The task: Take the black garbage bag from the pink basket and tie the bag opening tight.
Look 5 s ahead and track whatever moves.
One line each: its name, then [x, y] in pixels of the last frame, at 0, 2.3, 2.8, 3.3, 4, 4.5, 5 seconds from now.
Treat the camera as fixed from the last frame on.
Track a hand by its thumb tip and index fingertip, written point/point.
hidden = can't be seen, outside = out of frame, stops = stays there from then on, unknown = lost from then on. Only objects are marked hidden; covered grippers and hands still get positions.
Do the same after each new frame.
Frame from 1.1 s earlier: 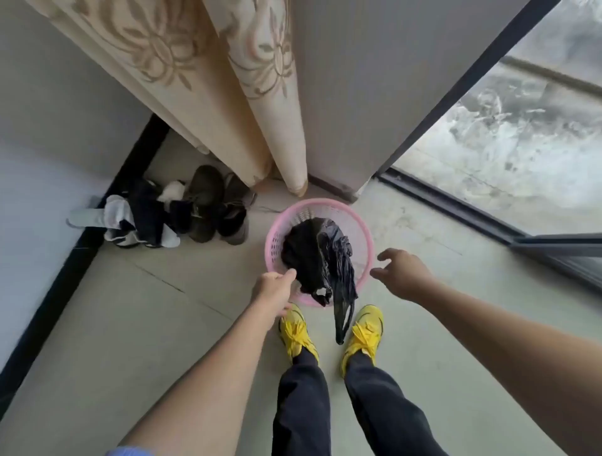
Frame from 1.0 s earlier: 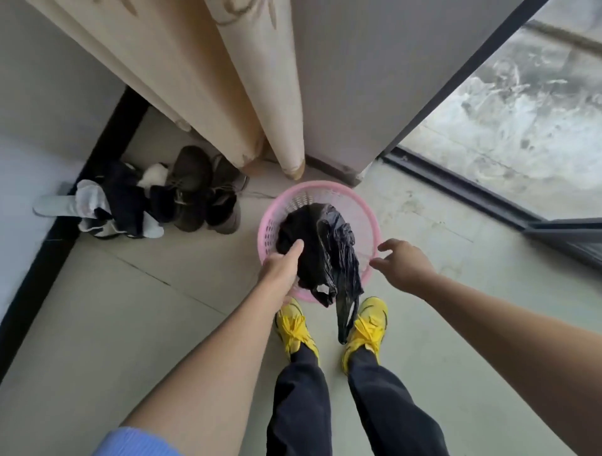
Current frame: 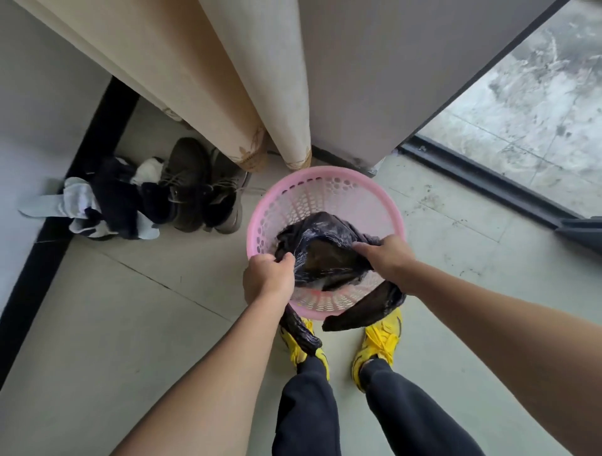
black garbage bag: [325, 254] [330, 309] [297, 306] [287, 297] outside [270, 447] [291, 379]
left hand: [287, 253]/[283, 274] [293, 315]/[298, 330] [244, 290]/[241, 309] [230, 309]/[222, 341] outside [224, 417]/[229, 427] [270, 363]/[266, 339]

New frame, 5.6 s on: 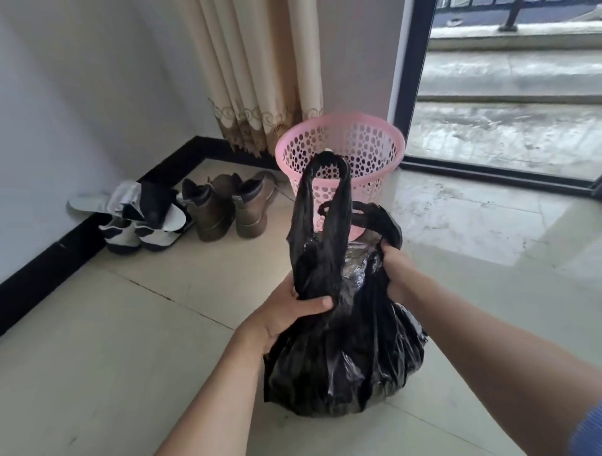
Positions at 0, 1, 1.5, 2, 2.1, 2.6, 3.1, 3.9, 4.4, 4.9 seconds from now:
black garbage bag: [340, 334] [326, 326] [339, 345] [334, 338] [333, 339] [336, 347] [331, 344] [318, 328] [319, 330] [314, 317]
left hand: [339, 305]/[326, 272] [276, 266]/[280, 289] [296, 293]/[292, 292] [320, 288]/[328, 289] [300, 282]/[306, 291] [338, 310]/[326, 307] [286, 296]/[300, 283] [218, 300]/[214, 301] [259, 277]/[267, 282] [263, 286]/[267, 295]
right hand: [377, 239]/[364, 253] [338, 244]/[327, 254] [334, 287]/[335, 284] [340, 229]/[325, 252] [326, 239]/[319, 262] [322, 253]/[332, 262] [315, 262]/[320, 272] [399, 250]/[392, 265] [342, 264]/[342, 275] [308, 222]/[300, 245]

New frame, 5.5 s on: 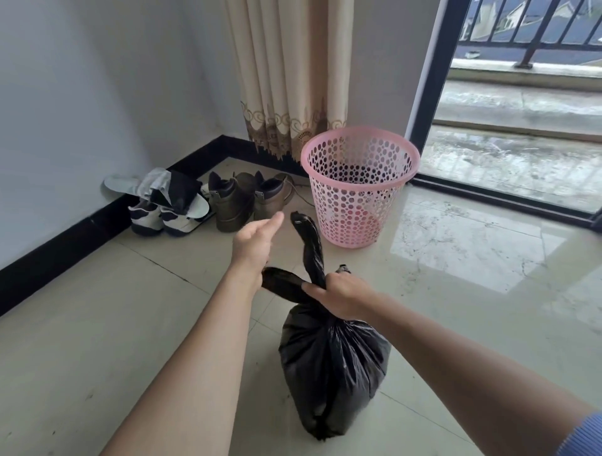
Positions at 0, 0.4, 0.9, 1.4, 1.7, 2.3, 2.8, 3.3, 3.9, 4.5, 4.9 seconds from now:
black garbage bag: [333, 362] [329, 348] [320, 330] [319, 338] [319, 338] [328, 343] [327, 343] [317, 335] [316, 351] [321, 306] [324, 307]
left hand: [283, 214]/[281, 224] [259, 257]/[260, 258] [312, 296]/[313, 293] [323, 292]/[324, 290] [324, 297]/[323, 292] [332, 285]/[327, 282] [298, 291]/[303, 285] [298, 275]/[307, 271] [321, 297]/[318, 283] [290, 279]/[298, 272] [280, 286]/[281, 280]
right hand: [300, 283]/[332, 299] [328, 273]/[332, 286] [323, 263]/[321, 274] [340, 275]/[337, 263] [340, 274]/[343, 276] [355, 261]/[353, 274] [351, 267]/[347, 278] [350, 252]/[348, 261] [354, 255]/[351, 263] [381, 241]/[377, 246] [335, 239]/[340, 249]

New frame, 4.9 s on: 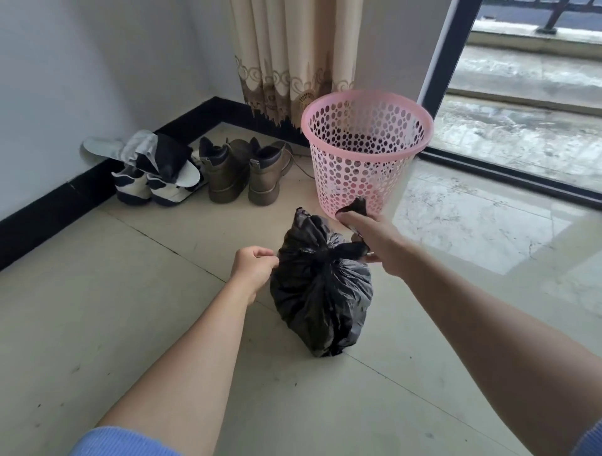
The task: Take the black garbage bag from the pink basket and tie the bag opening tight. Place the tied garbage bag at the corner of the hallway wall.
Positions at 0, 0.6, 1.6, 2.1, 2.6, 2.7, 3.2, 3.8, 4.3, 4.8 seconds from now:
left hand: [276, 263]/[277, 257] [258, 303]/[264, 304] unknown
right hand: [337, 215]/[342, 225] [337, 289]/[353, 287] unknown

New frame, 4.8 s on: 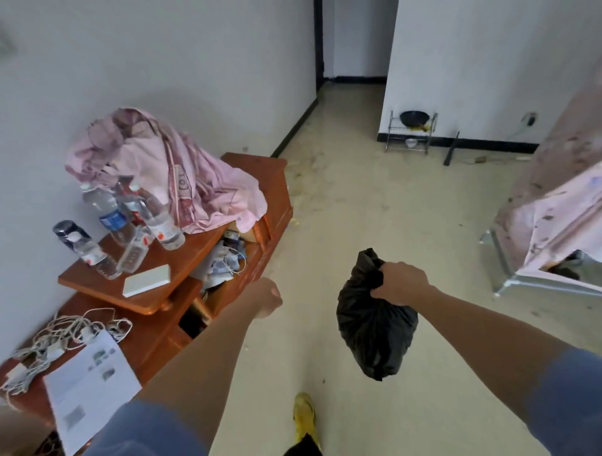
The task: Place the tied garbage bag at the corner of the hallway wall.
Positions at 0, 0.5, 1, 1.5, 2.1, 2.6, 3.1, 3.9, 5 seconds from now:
black garbage bag: [376, 318] [358, 193] [356, 134] [343, 102] [348, 77] [342, 66] [343, 54] [334, 60] [323, 102]
left hand: [276, 302]/[278, 308] [301, 165]/[299, 170] [313, 114]/[312, 118] [312, 89]/[310, 91] [323, 63]/[321, 65] [321, 58]/[320, 61] [326, 46]/[326, 48] [322, 57]/[322, 59] [319, 99]/[319, 101]
right hand: [370, 293]/[382, 281] [357, 172]/[367, 169] [354, 117]/[359, 115] [342, 88]/[346, 87] [346, 65]/[349, 65] [342, 56]/[345, 56] [343, 46]/[346, 47] [334, 54]/[335, 55] [322, 98]/[321, 99]

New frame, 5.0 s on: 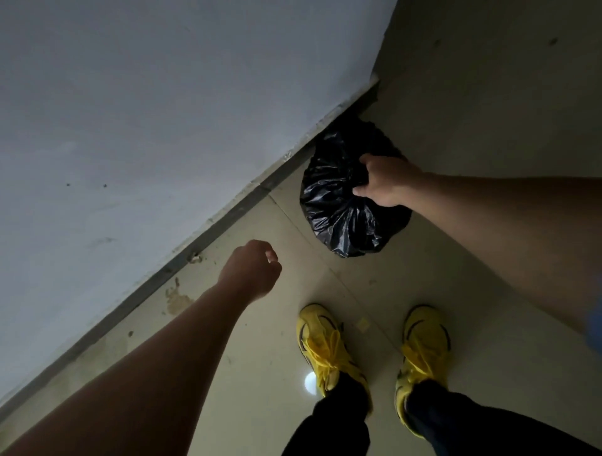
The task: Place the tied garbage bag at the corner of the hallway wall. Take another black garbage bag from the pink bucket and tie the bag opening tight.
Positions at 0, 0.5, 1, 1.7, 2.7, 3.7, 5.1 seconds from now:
left hand: [274, 258]/[276, 258] [292, 346]/[303, 326] unknown
right hand: [352, 189]/[361, 162] [504, 186]/[489, 157] unknown

